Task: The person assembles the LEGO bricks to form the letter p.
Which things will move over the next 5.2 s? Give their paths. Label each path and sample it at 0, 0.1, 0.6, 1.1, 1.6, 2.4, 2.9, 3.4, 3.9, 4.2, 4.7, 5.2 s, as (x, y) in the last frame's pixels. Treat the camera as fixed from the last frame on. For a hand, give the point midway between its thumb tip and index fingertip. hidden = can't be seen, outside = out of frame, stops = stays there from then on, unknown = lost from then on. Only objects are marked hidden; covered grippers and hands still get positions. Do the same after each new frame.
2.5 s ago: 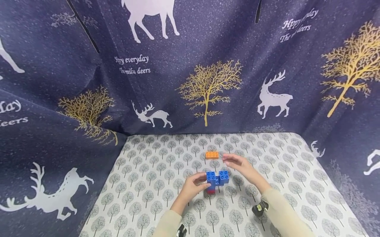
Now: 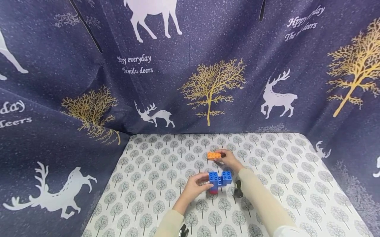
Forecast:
orange LEGO brick: (214, 155) (214, 155) (216, 153) (218, 153) (219, 156) (220, 165) (220, 172) (218, 174) stops
right hand: (215, 157) (215, 156) (218, 154) (220, 154) (220, 157) (222, 165) (221, 172) (219, 174) stops

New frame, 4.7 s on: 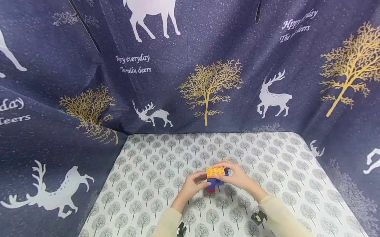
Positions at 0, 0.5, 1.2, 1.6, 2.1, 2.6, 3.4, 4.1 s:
orange LEGO brick: (216, 172) (215, 172) (215, 173) (215, 172) (216, 173) (215, 172) (211, 158) (207, 154)
blue and red LEGO assembly: (214, 182) (214, 183) (214, 182) (214, 182) (214, 182) (214, 182) (210, 173) (207, 169)
left hand: (209, 179) (209, 179) (209, 179) (209, 179) (208, 180) (207, 179) (203, 169) (200, 164)
right hand: (214, 173) (214, 174) (215, 173) (218, 173) (226, 176) (227, 176) (222, 162) (218, 159)

